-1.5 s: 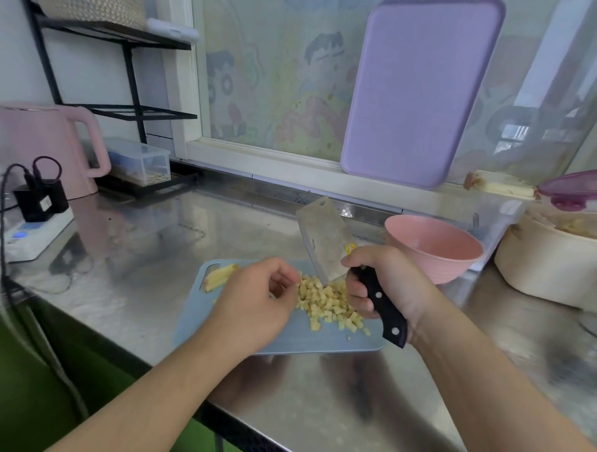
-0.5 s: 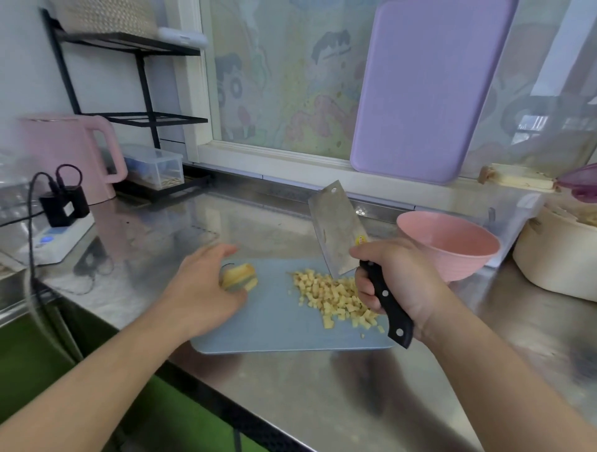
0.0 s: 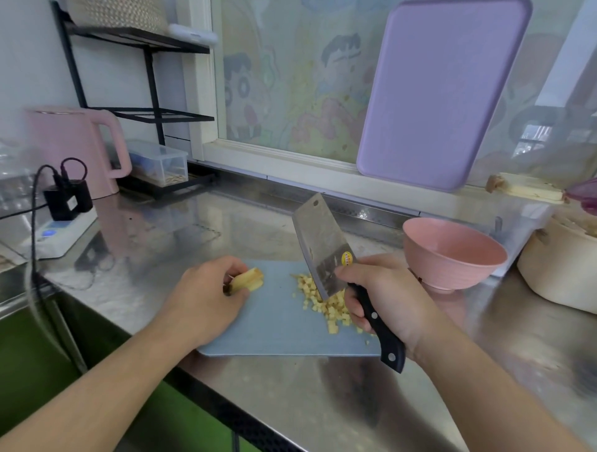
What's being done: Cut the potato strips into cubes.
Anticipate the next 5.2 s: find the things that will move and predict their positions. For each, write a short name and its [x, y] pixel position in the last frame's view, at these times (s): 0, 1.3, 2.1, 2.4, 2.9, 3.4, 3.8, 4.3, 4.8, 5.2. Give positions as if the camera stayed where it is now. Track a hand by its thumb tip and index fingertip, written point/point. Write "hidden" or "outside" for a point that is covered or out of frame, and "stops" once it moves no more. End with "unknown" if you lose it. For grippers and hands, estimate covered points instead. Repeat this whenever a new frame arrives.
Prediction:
cleaver with black handle: [337, 263] [328, 269] [328, 269] [327, 270] [321, 279] [313, 297] [313, 289] [307, 291] stops
bundle of potato strips: [245, 281] [260, 302] [260, 302] [263, 304] [261, 301] [258, 294] [264, 297] [265, 300] [265, 303] [265, 306]
single thin potato strip: hidden hidden [259, 281] [265, 301] hidden hidden hidden hidden hidden hidden
left hand: [245, 286]/[250, 273] [251, 277]/[253, 290] [250, 273]/[250, 283] [264, 296]/[264, 297] [266, 309]/[268, 296] [265, 300]/[264, 287] [273, 302]/[278, 292] [265, 300]/[270, 296] [274, 309]/[272, 294] [273, 308]/[286, 298]
right hand: [339, 275]/[356, 292] [329, 280]/[348, 303] [332, 279]/[349, 301] [331, 281]/[344, 307] [328, 294]/[343, 314] [329, 313]/[329, 323] [326, 296]/[342, 313] [326, 294]/[333, 313] [329, 296]/[333, 314] [328, 301]/[335, 321]

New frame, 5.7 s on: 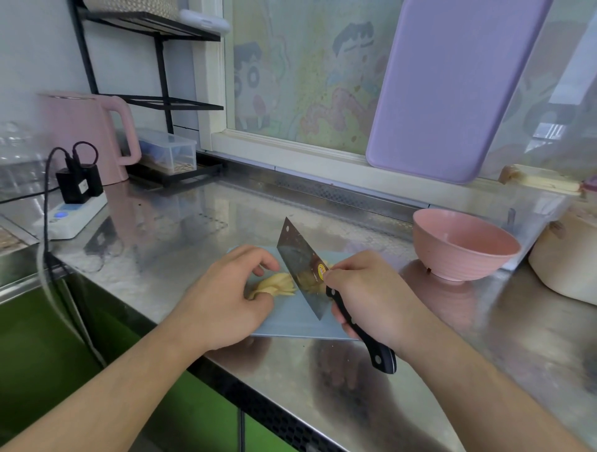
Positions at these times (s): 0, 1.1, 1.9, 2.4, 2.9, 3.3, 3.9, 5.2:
cleaver with black handle: [314, 279] [312, 279] [314, 275] [312, 283] [312, 273] [307, 279] [305, 273] [300, 275]
left hand: [267, 293]/[278, 273] [283, 290]/[287, 279] [280, 287]/[282, 285] [279, 287]/[281, 288] [280, 286]/[281, 290] [281, 286]/[281, 290] [278, 285]/[279, 288] [274, 285]/[274, 288]
right hand: [336, 283]/[337, 299] [334, 283]/[340, 303] [333, 274]/[337, 298] [321, 271]/[322, 292] [332, 272]/[346, 295] [319, 272]/[319, 292] [322, 270]/[343, 295] [319, 272]/[338, 297]

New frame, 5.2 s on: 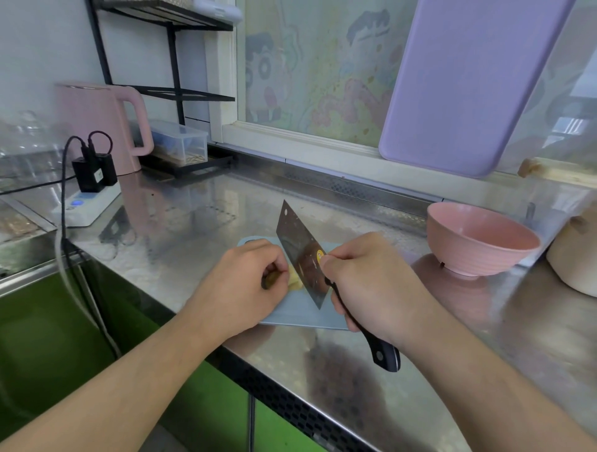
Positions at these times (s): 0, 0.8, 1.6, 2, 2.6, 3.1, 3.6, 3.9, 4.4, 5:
cleaver with black handle: [313, 265] [312, 266] [313, 265] [313, 266] [304, 274] [312, 269] [307, 273] [307, 274] [305, 272] [304, 269]
left hand: [286, 275]/[286, 278] [284, 272]/[284, 276] [288, 285]/[283, 275] [284, 280]/[284, 275] [284, 280]/[282, 283] [285, 278]/[287, 275] [279, 283]/[277, 286] [279, 283]/[277, 285] [279, 280]/[280, 283] [280, 279]/[272, 283]
right hand: [332, 262]/[352, 287] [328, 262]/[344, 291] [329, 259]/[354, 287] [330, 262]/[354, 288] [314, 264]/[317, 285] [329, 264]/[350, 289] [328, 269]/[345, 293] [332, 271]/[347, 295] [323, 264]/[338, 294] [325, 263]/[347, 291]

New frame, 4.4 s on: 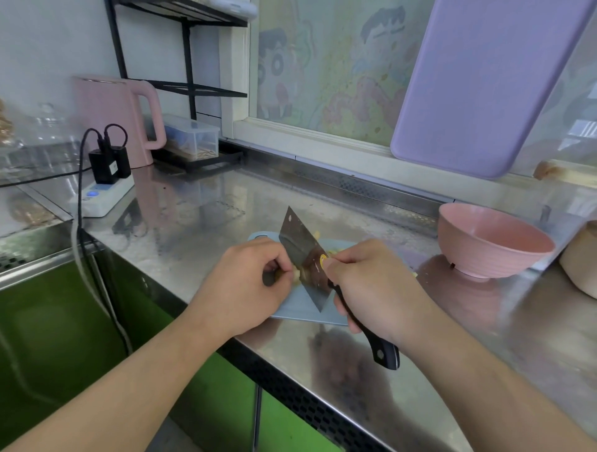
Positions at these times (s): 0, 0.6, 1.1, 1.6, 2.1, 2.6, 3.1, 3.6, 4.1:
right hand: [334, 261]/[348, 291] [337, 259]/[358, 288] [326, 261]/[337, 288] [337, 255]/[360, 287] [328, 261]/[338, 287] [324, 261]/[339, 289] [326, 261]/[341, 291] [333, 261]/[353, 291] [334, 260]/[352, 290]

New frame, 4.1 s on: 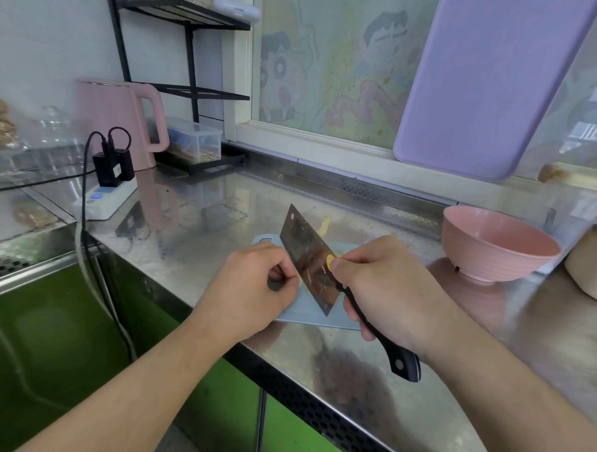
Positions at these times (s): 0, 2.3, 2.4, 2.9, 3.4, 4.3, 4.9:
cleaver with black handle: [321, 270] [312, 278] [313, 279] [317, 276] [313, 274] [312, 280] [329, 266]
bundle of potato strips: [294, 280] [293, 281] [292, 281] [291, 279] [287, 279] [290, 280] [312, 278]
left hand: [294, 281]/[295, 282] [292, 284]/[289, 284] [293, 284]/[290, 283] [287, 277]/[285, 278] [284, 278]/[282, 278] [292, 281]/[286, 277] [289, 273]/[296, 274]
right hand: [340, 263]/[358, 293] [324, 268]/[330, 294] [326, 268]/[332, 296] [338, 270]/[355, 300] [338, 270]/[356, 300] [333, 275]/[351, 299] [350, 264]/[373, 290]

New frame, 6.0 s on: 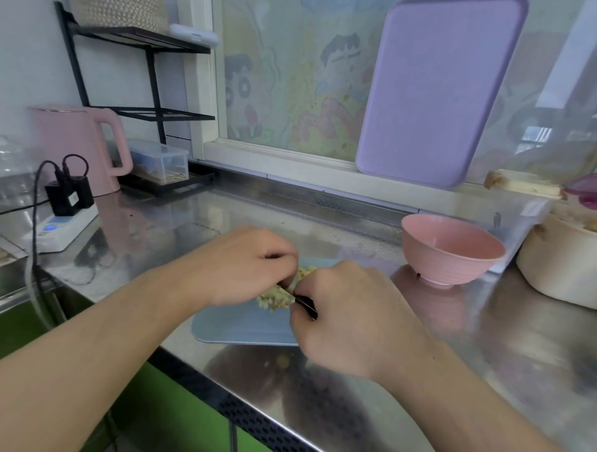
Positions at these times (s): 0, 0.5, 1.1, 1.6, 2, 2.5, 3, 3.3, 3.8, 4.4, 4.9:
cleaver with black handle: [291, 294] [293, 296] [287, 297] [286, 302] [281, 299] [326, 259] [349, 248] [346, 248] [390, 248] [364, 273] [365, 261]
pile of diced potato: [307, 273] [307, 273] [307, 273] [307, 273] [307, 273] [307, 273] [307, 273] [307, 273] [307, 273] [341, 297] [335, 298]
left hand: [292, 264]/[285, 283] [296, 271]/[303, 292] [285, 254]/[282, 282] [305, 264]/[302, 293] [287, 245]/[276, 282] [249, 216]/[261, 217] [255, 265]/[280, 260] [268, 272]/[277, 269] [287, 272]/[297, 274] [253, 262]/[269, 262] [285, 246]/[293, 247]
right hand: [296, 302]/[324, 310] [302, 303]/[327, 310] [299, 308]/[327, 315] [289, 310]/[311, 312] [290, 310]/[319, 318] [341, 259]/[356, 285] [358, 250]/[362, 268] [358, 250]/[362, 268] [395, 239]/[412, 268] [377, 277]/[388, 291] [378, 257]/[401, 282]

